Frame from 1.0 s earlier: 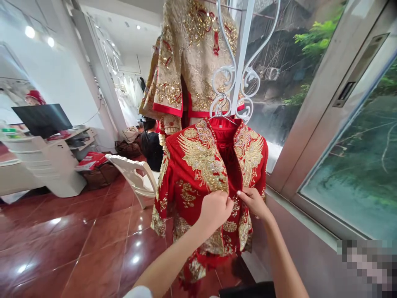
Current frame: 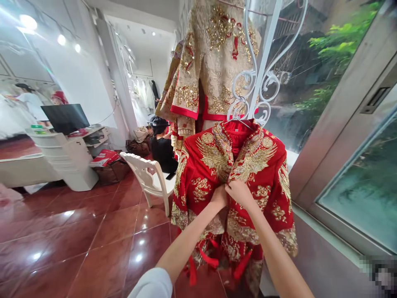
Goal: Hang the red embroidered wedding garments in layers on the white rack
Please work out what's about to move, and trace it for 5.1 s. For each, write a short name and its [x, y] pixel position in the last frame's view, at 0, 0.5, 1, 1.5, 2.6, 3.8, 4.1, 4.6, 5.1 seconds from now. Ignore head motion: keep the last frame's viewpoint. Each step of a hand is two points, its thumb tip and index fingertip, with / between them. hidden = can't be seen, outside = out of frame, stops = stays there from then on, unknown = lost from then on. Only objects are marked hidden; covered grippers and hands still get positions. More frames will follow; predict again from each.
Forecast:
red jacket with gold phoenix embroidery: [230, 182] [224, 181] [229, 184] [227, 181] [223, 176] [226, 176] [226, 174] stops
left hand: [233, 190]/[231, 189] [230, 164]/[223, 159] [234, 157]/[232, 160] [228, 165]/[229, 164] unknown
right hand: [227, 186]/[229, 192] [242, 161]/[253, 158] [247, 156]/[241, 161] [233, 160]/[233, 163] [231, 208]/[231, 212] [245, 240]/[247, 240] [235, 240]/[237, 234] [233, 241]/[235, 237] [233, 241]/[235, 240]

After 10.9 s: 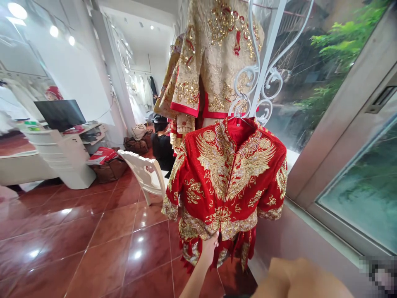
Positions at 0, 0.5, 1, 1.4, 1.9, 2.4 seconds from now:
red jacket with gold phoenix embroidery: hidden [228, 178] [236, 176] [231, 181] [232, 177] [235, 177]

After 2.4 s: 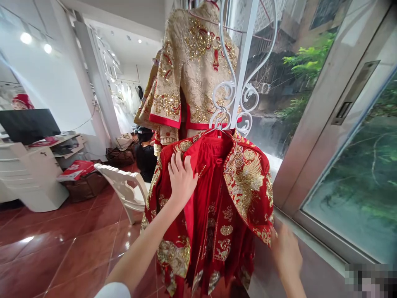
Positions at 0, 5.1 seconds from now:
red skirt with gold embroidery: [214, 223] [207, 214]
left hand: [194, 170]/[188, 157] [214, 196]/[214, 198]
right hand: [262, 228]/[267, 222] [217, 192]/[214, 199]

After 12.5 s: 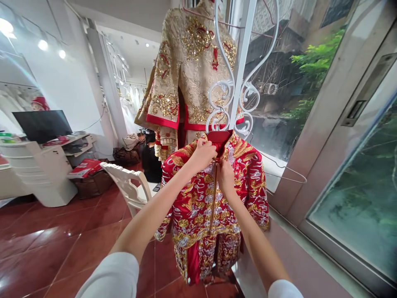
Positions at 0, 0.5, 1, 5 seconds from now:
left hand: [212, 157]/[212, 161] [211, 173]/[205, 171] [180, 174]/[179, 160] [203, 223]/[202, 229]

